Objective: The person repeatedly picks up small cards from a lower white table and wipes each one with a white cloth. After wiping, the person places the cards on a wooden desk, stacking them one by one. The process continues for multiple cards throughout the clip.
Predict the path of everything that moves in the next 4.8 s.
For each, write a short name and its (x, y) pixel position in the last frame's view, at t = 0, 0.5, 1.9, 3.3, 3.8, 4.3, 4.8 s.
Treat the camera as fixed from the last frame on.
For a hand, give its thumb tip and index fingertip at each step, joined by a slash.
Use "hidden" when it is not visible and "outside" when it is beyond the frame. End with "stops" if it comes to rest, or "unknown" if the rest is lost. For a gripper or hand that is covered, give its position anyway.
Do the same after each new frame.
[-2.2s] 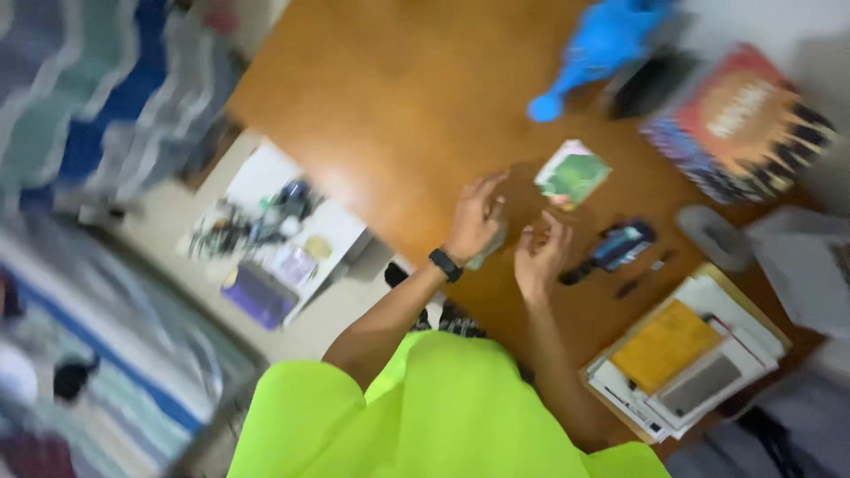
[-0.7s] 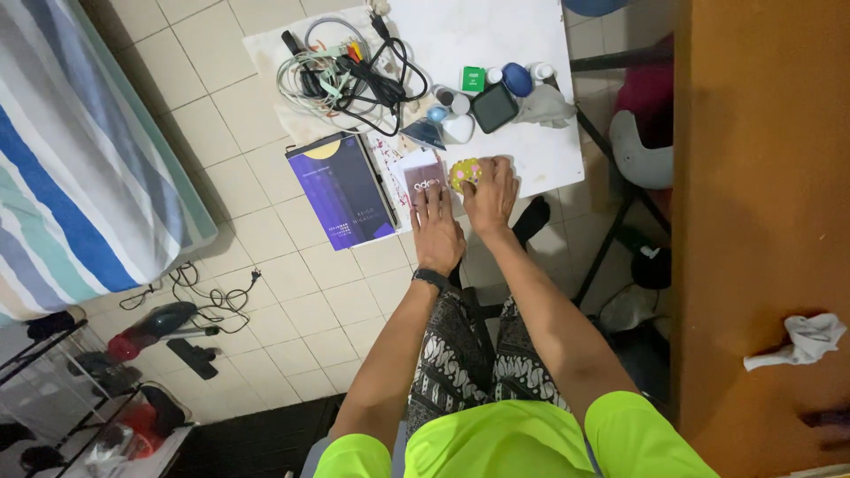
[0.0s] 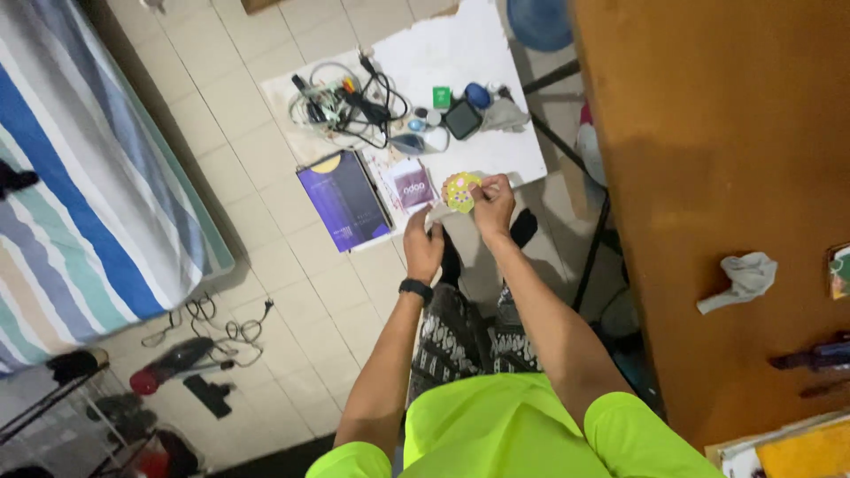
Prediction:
white cloth: (745, 279) (745, 279) (834, 334) outside outside outside outside
yellow flower-shaped card: (461, 194) (459, 184) hidden outside outside outside hidden
left hand: (435, 221)/(430, 204) (430, 237)/(427, 221) (845, 312)/(820, 297) outside outside outside outside
right hand: (473, 184)/(482, 183) (465, 173)/(472, 177) outside outside outside outside outside

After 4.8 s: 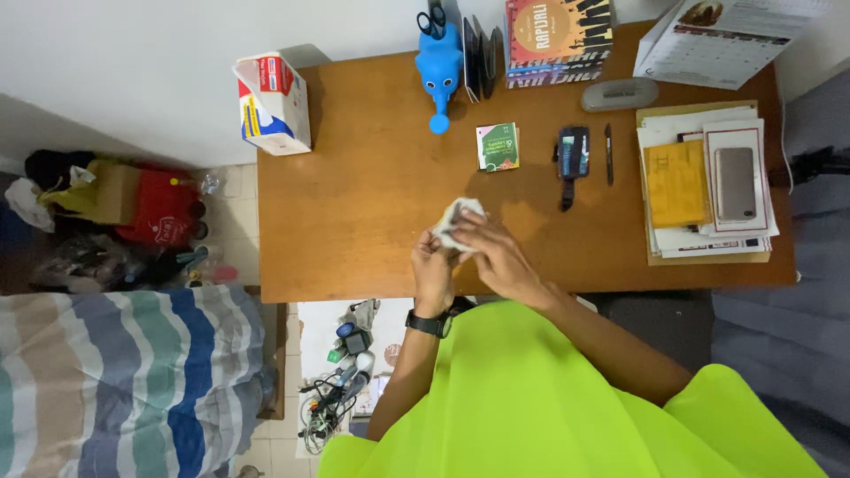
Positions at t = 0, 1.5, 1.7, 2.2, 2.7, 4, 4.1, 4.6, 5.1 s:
white cloth: (460, 222) (442, 239) (435, 243) (467, 242) stops
yellow flower-shaped card: hidden (426, 258) (426, 255) (427, 248) (498, 176) (498, 144) stops
left hand: (456, 235)/(450, 225) (413, 238)/(432, 244) (409, 239)/(427, 242) (426, 238)/(426, 238) (477, 184)/(467, 180) (437, 295)/(427, 285) (428, 334)/(419, 323) (407, 373)/(404, 367) (386, 364)/(391, 360)
right hand: (472, 247)/(449, 236) (438, 269)/(424, 251) (428, 272)/(413, 257) (470, 243)/(472, 228) (516, 179)/(518, 173) (460, 262)/(449, 256) (441, 300)/(431, 296) (409, 352)/(403, 347) (398, 352)/(392, 343)

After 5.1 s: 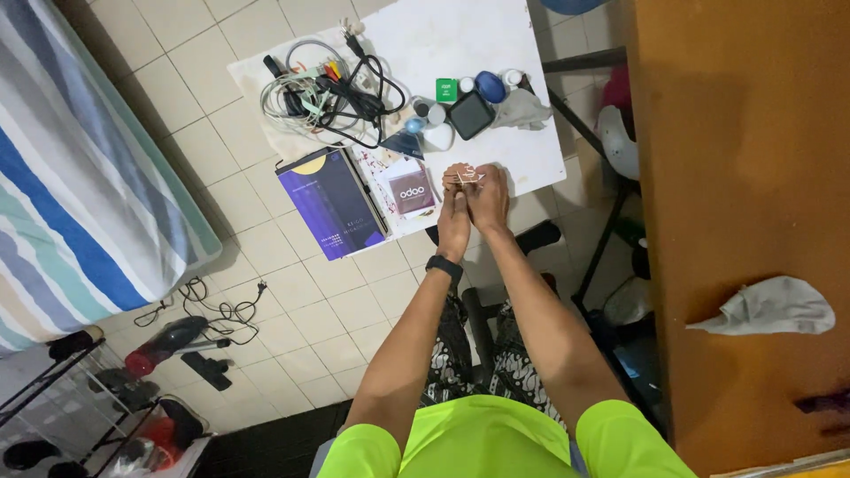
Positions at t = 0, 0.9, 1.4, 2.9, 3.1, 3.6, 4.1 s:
white cloth: (773, 308) (773, 308) (816, 361) outside outside outside outside
round brown card with white lettering: (460, 178) (647, 351) (759, 368) outside outside outside outside
left hand: (461, 191)/(454, 184) (668, 344)/(671, 353) (786, 363)/(791, 367) outside outside outside outside
right hand: (467, 186)/(478, 172) (747, 346)/(763, 348) outside outside outside outside outside

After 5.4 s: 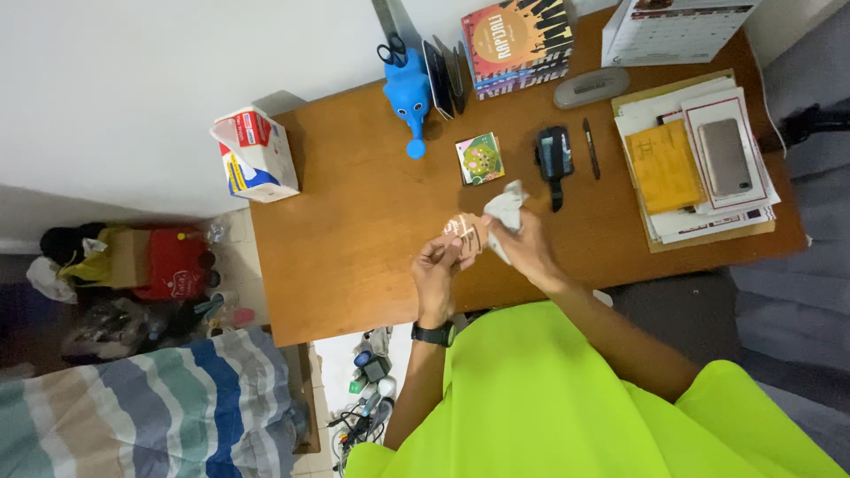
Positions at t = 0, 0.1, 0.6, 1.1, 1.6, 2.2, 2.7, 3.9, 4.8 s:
white cloth: (505, 215) (500, 210) (475, 223) (479, 239) (479, 252) stops
round brown card with white lettering: (465, 235) (463, 233) (461, 238) (457, 246) (488, 196) (482, 164) stops
left hand: (460, 240)/(457, 237) (455, 241)/(452, 236) (458, 249)/(453, 239) (452, 254)/(450, 249) (479, 207)/(469, 200) (490, 195)/(471, 176) (484, 210)/(466, 193) (437, 427)/(424, 427) (431, 434)/(418, 430)
right hand: (481, 216)/(486, 225) (474, 229)/(495, 242) (484, 235)/(479, 230) (485, 254)/(487, 245) (502, 197)/(503, 187) (499, 160)/(495, 147) (494, 195)/(490, 181) (418, 409)/(417, 400) (412, 406)/(411, 400)

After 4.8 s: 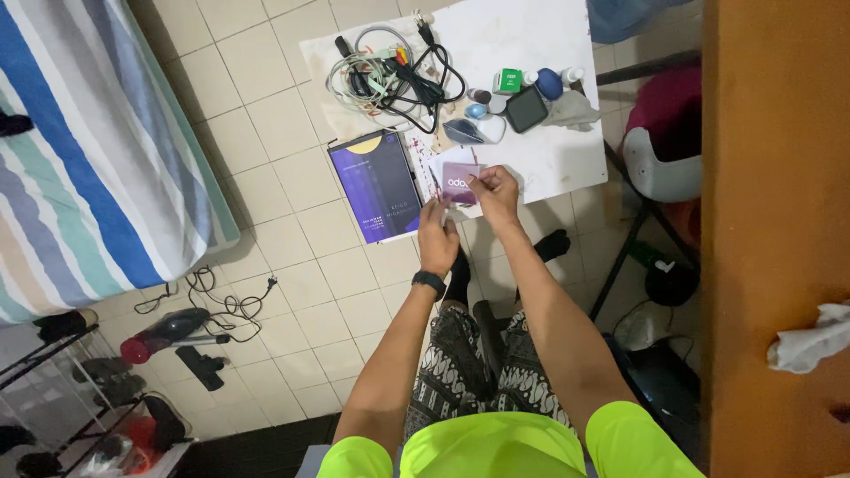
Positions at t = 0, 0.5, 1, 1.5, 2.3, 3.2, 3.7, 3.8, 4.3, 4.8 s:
white cloth: (813, 343) (813, 343) (813, 343) (819, 344) outside outside outside outside outside outside
purple square odoo card: (460, 183) (520, 297) (692, 433) outside outside outside outside outside outside outside
left hand: (448, 220)/(450, 200) (500, 287)/(503, 263) (724, 429)/(723, 386) outside outside outside outside outside outside outside
right hand: (470, 178)/(479, 176) (534, 289)/(549, 284) (761, 395)/(753, 390) (841, 360)/outside outside outside outside outside outside outside

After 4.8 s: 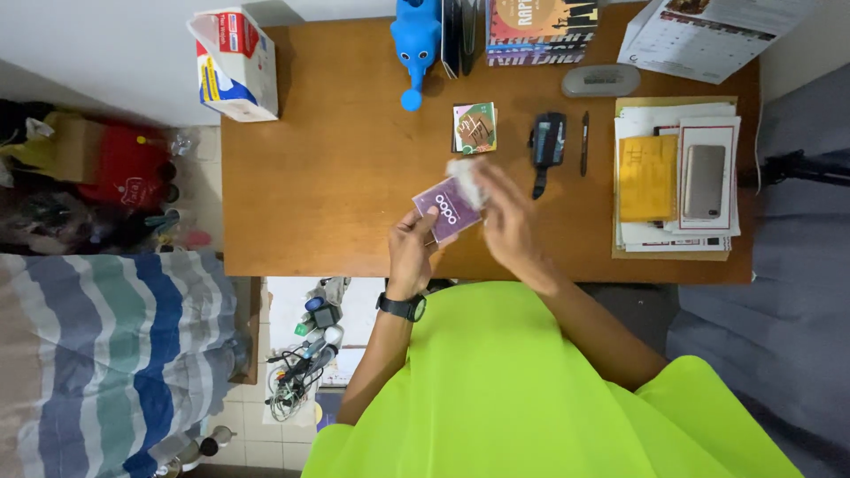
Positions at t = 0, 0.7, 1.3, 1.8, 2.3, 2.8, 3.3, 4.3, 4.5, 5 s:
white cloth: (466, 181) (488, 210) (489, 187) (461, 192) (467, 207) (437, 223) (465, 195) (408, 218) stops
purple square odoo card: (446, 208) (457, 223) (447, 205) (446, 231) (438, 218) (429, 216) (419, 215) (381, 215) (407, 210) (478, 159)
left hand: (438, 209)/(440, 208) (448, 215)/(443, 204) (433, 211)/(423, 205) (439, 220)/(432, 207) (430, 215)/(422, 198) (428, 224)/(417, 208) (412, 223)/(400, 214) (375, 225)/(357, 212) (402, 219)/(387, 199) (464, 174)/(459, 158)
right hand: (491, 201)/(472, 173) (474, 211)/(475, 200) (478, 178)/(486, 180) (458, 221)/(454, 204) (448, 207)/(453, 212) (442, 230)/(427, 196) (453, 193)/(452, 210) (417, 229)/(417, 210) (419, 220)/(427, 213) (491, 159)/(498, 149)

